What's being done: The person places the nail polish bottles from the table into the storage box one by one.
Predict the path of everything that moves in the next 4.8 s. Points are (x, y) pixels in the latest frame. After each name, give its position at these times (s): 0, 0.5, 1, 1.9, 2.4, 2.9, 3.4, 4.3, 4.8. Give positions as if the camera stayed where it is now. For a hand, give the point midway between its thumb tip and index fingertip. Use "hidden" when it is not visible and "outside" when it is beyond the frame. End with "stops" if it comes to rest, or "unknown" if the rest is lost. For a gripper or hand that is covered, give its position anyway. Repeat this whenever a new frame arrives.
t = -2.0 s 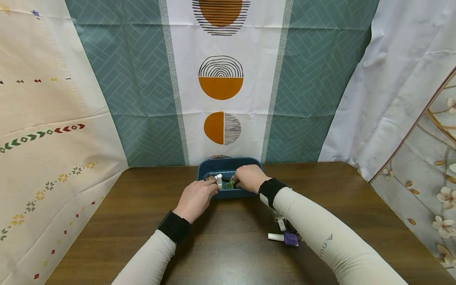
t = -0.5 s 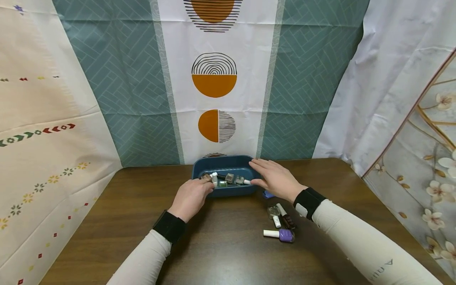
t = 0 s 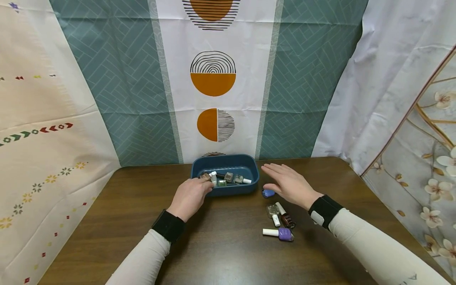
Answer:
blue nail polish bottle: (269, 192) (269, 192) (269, 192) (271, 192) (270, 192) (271, 192) (273, 190) (268, 182) (255, 179)
right hand: (262, 178) (272, 184) (276, 188) (275, 191) (275, 194) (276, 195) (279, 193) (274, 185) (262, 181)

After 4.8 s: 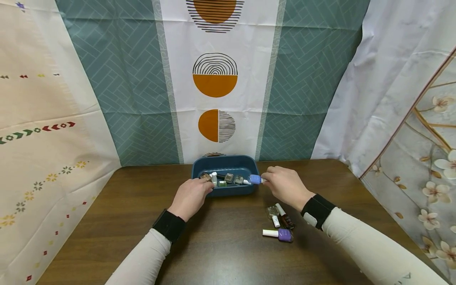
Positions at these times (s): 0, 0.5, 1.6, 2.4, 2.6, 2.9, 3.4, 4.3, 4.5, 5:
blue nail polish bottle: (256, 180) (247, 177) (233, 176) (228, 179) stops
right hand: (262, 182) (253, 179) (238, 178) (232, 181) (231, 181) (231, 182) (231, 183) (231, 182) (230, 182) (229, 175)

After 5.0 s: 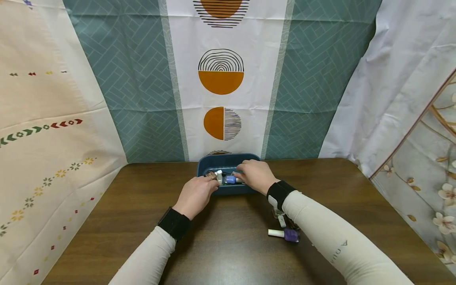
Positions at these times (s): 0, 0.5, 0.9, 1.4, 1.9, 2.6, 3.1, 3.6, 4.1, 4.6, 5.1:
right hand: (234, 174) (234, 171) (240, 173) (253, 176) (269, 180) (279, 193) (285, 200) (291, 208) (290, 215) stops

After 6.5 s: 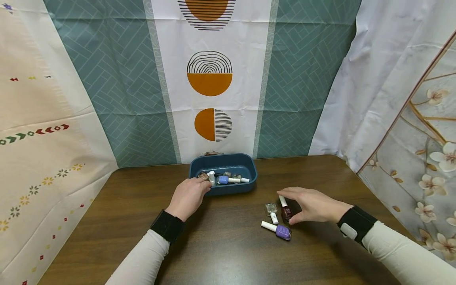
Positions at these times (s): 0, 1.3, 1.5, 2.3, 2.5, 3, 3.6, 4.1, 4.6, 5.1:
dark red nail polish bottle: (286, 210) (273, 186) (269, 182) (254, 169) (250, 168) (245, 168) (243, 171) stops
right hand: (281, 207) (269, 184) (266, 181) (248, 169) (246, 168) (239, 168) (238, 170) (238, 172) stops

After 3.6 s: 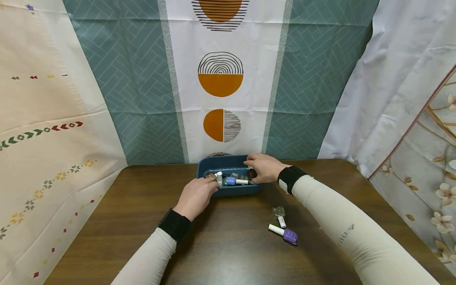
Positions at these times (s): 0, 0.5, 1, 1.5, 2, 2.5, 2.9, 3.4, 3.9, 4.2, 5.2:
right hand: (246, 171) (246, 173) (246, 174) (246, 175) (247, 175) (247, 173) (248, 171) (254, 170) (260, 178) (263, 185) (273, 208)

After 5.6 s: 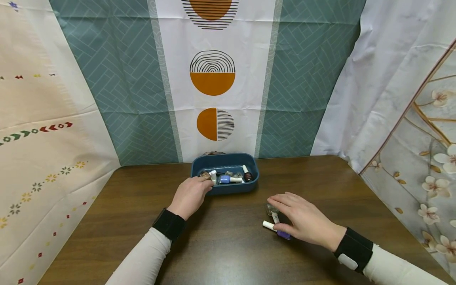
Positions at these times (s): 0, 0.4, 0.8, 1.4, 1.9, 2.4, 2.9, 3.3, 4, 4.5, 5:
purple nail polish bottle: (279, 231) (279, 231) (279, 231) (279, 229) (280, 230) (280, 231) (279, 231) (277, 223) (277, 217) (273, 203) (263, 185)
right hand: (269, 215) (272, 223) (274, 230) (275, 232) (279, 235) (280, 234) (280, 234) (278, 227) (278, 222) (275, 207) (265, 189)

